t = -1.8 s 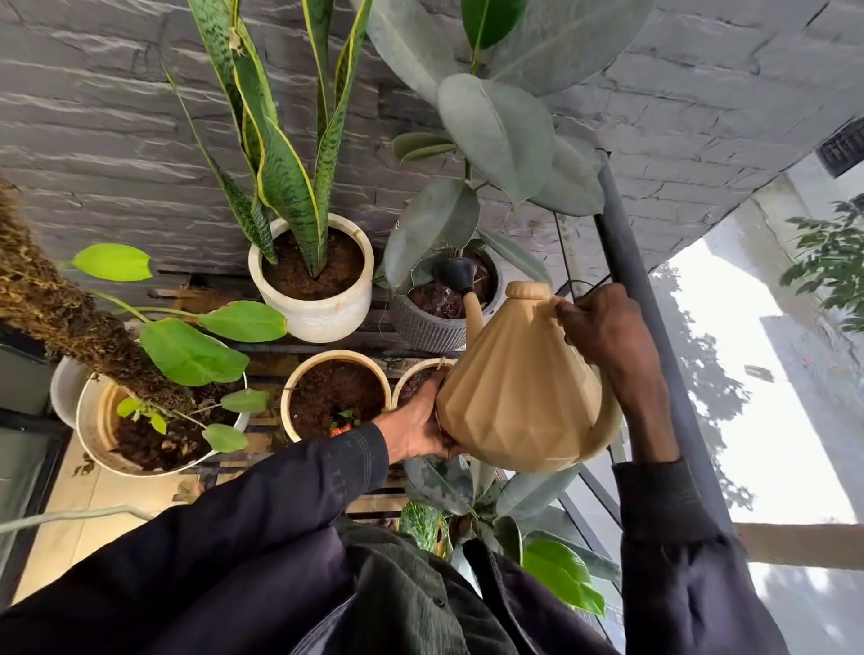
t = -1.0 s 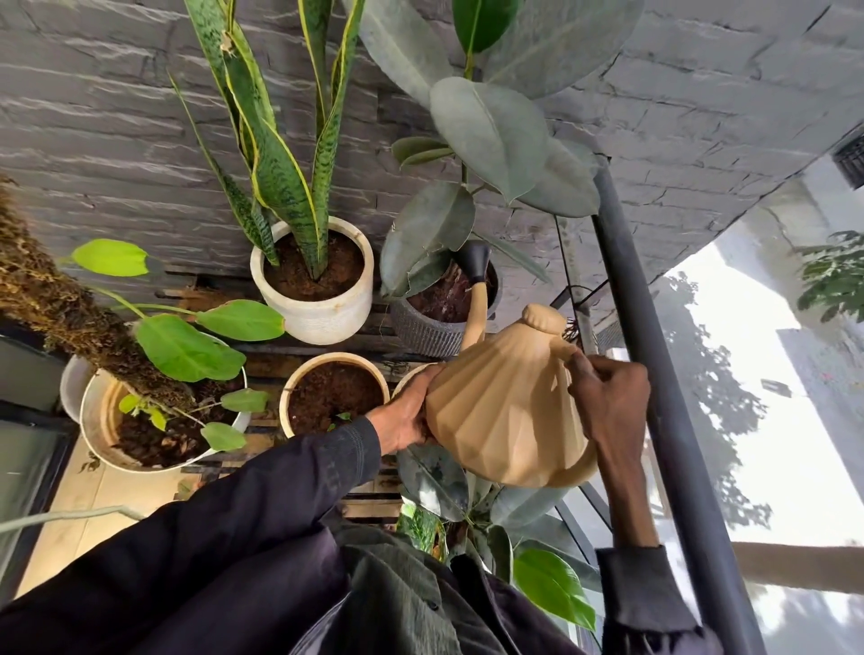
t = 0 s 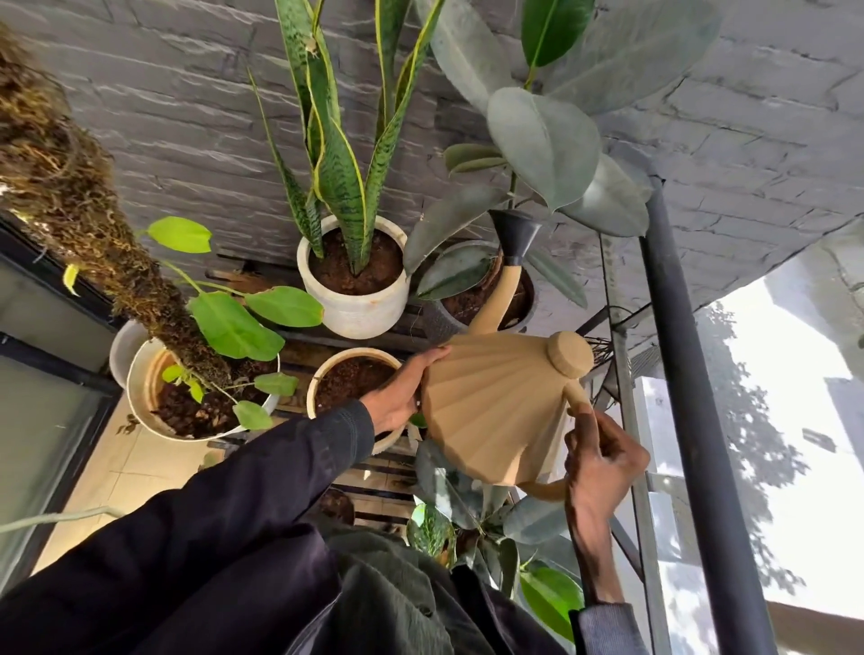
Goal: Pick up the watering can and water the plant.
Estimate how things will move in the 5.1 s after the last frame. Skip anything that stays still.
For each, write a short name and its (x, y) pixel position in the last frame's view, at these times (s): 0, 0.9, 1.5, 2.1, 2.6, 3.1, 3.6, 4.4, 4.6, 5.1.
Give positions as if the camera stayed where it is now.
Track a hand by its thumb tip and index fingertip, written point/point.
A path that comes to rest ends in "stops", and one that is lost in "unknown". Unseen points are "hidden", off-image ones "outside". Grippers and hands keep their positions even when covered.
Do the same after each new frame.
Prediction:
beige watering can: (497, 405) (395, 368) (379, 356) (372, 354) (368, 351) (370, 353) (372, 365) (360, 382) (367, 405) (397, 492)
left hand: (451, 350)/(460, 357) (337, 361)/(365, 389) (329, 352)/(352, 383) (320, 350)/(347, 382) (319, 348)/(346, 382) (320, 348)/(348, 381) (324, 342)/(347, 379) (314, 329)/(329, 343) (321, 353)/(342, 373) (338, 449)/(359, 477)
right hand: (586, 402)/(568, 412) (408, 284)/(430, 319) (393, 259)/(415, 281) (384, 260)/(399, 281) (385, 261)/(391, 278) (381, 258)/(398, 276) (395, 289)/(408, 329) (427, 373)/(423, 371) (432, 390)/(431, 404) (440, 432)/(450, 473)

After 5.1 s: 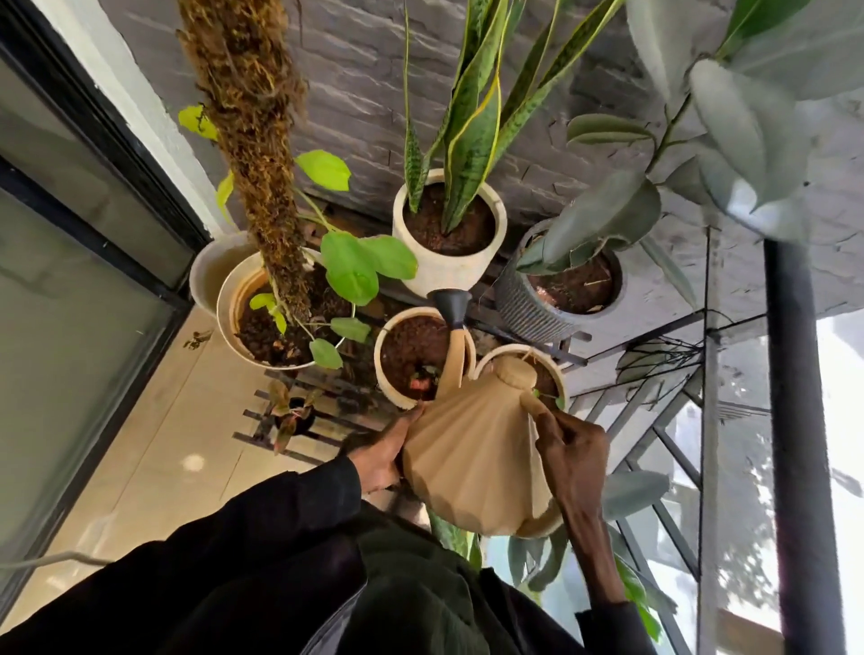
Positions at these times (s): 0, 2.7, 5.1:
beige watering can: (481, 452) (475, 480) (273, 427)
left hand: (425, 402)/(438, 431) (422, 431)/(428, 455) (229, 412)/(260, 447)
right hand: (537, 405)/(540, 446) (544, 447)/(535, 479) (267, 346)/(296, 378)

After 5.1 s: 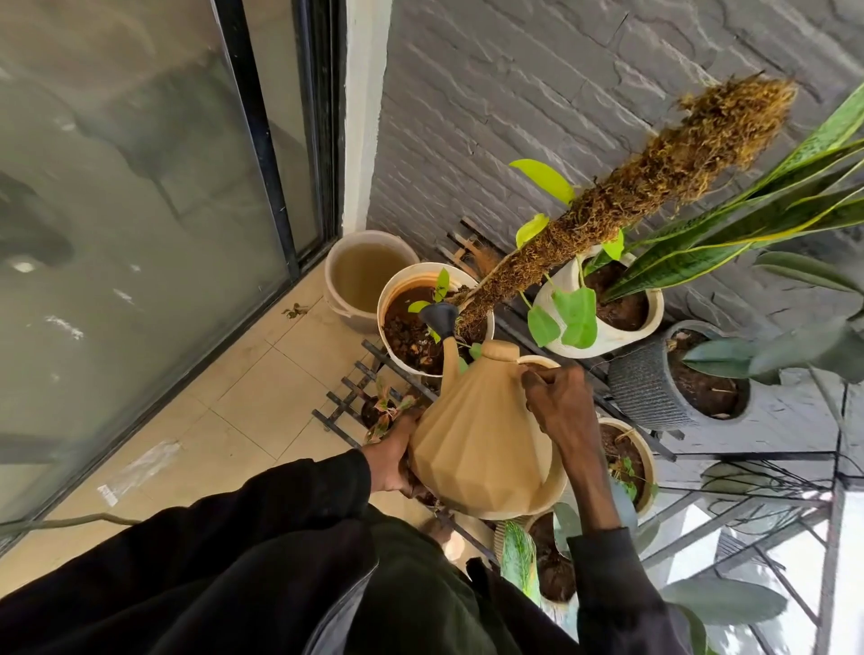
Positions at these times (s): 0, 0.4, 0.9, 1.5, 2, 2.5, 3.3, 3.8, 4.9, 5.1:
beige watering can: (483, 435) (480, 430) (479, 436) (504, 452) (514, 477) (462, 506) (420, 495) (415, 499) (403, 525) (400, 534)
left hand: (428, 406)/(435, 445) (423, 403)/(430, 439) (423, 404)/(430, 440) (440, 414)/(445, 438) (460, 439)/(459, 441) (417, 472)/(415, 481) (380, 477)/(387, 493) (378, 477)/(379, 498) (375, 504)/(373, 492) (374, 513)/(370, 497)
right hand: (528, 369)/(539, 404) (520, 364)/(529, 388) (522, 373)/(532, 407) (552, 399)/(562, 441) (586, 455)/(574, 486) (517, 475)/(522, 510) (441, 452)/(452, 472) (437, 452)/(449, 469) (449, 529)/(440, 553) (448, 546)/(436, 566)

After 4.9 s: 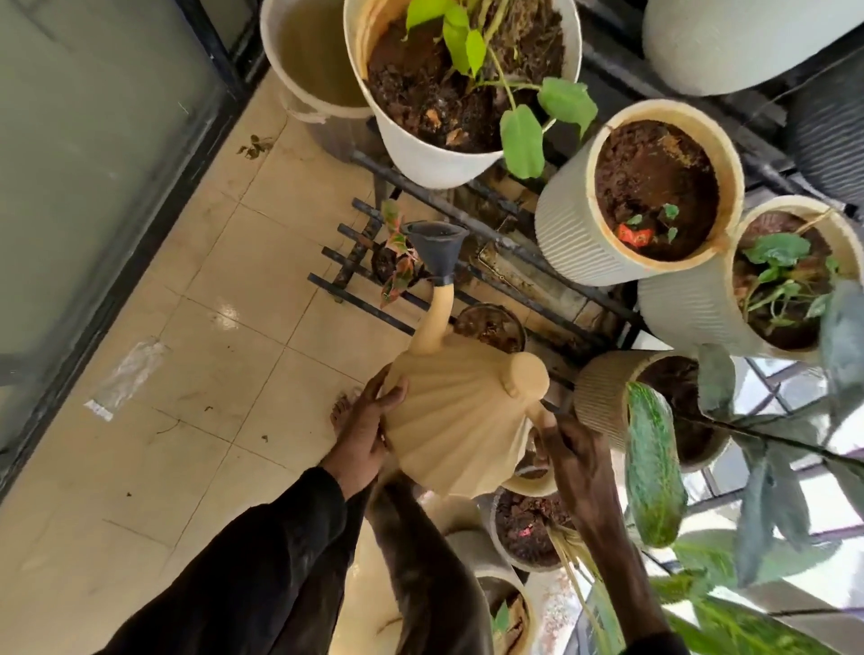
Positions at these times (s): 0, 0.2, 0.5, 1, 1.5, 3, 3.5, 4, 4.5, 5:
beige watering can: (462, 411) (458, 422) (472, 446) (503, 509) (499, 512) (429, 502) (365, 570) outside outside outside
left hand: (411, 386)/(405, 366) (411, 397)/(403, 374) (428, 418)/(426, 400) (452, 450)/(449, 462) (455, 450)/(449, 465) (405, 435)/(417, 422) (360, 479)/(386, 480) outside outside outside
right hand: (542, 408)/(534, 446) (543, 433)/(526, 463) (547, 461)/(534, 492) (572, 482)/(556, 517) (570, 486)/(561, 513) (474, 588)/(436, 595) outside outside outside outside

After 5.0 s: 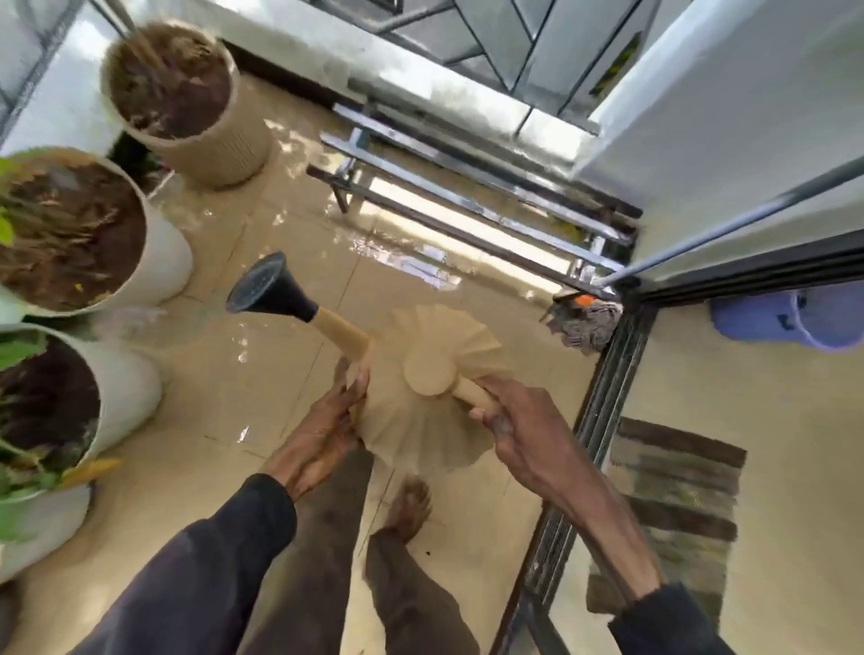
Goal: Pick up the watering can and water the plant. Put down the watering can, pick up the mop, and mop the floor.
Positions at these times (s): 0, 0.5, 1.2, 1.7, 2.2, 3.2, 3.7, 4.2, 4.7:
beige watering can: (429, 386) (457, 264) (481, 169) stops
string mop with grey and orange handle: (743, 221) (743, 221) (743, 221) (743, 221) (743, 221) (743, 221) (824, 125) outside outside
left hand: (368, 378)/(368, 370) (419, 237)/(425, 254) (450, 152)/(445, 155) (452, 148)/(434, 162) (491, 135)/(495, 161) outside outside unknown
right hand: (472, 403)/(459, 397) (506, 261)/(495, 257) (519, 170)/(514, 167) (519, 164)/(515, 163) (694, 103)/(682, 80) unknown

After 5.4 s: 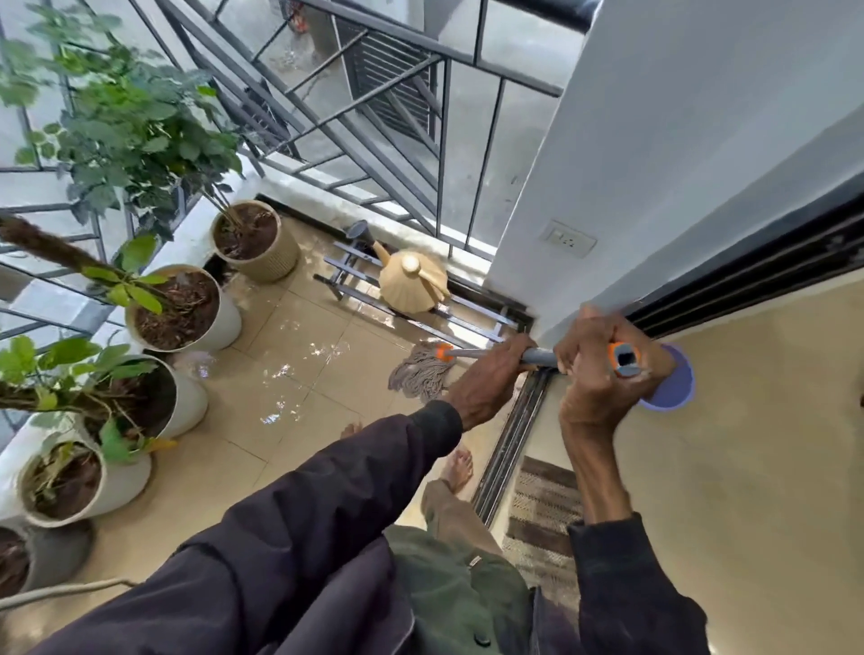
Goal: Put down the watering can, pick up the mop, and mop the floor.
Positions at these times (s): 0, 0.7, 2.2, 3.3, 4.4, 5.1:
string mop with grey and orange handle: (520, 357) (478, 347) (367, 338) (344, 279) (294, 212) (262, 191)
left hand: (515, 362)/(526, 355) (456, 343)/(465, 337) (345, 331)/(353, 324) (313, 253)/(316, 269) (261, 185)/(267, 200) (232, 176)/(237, 162)
right hand: (581, 300)/(579, 347) (502, 290)/(503, 313) (385, 254)/(363, 284) (298, 165)/(273, 197) (229, 77)/(216, 112) outside/(152, 13)

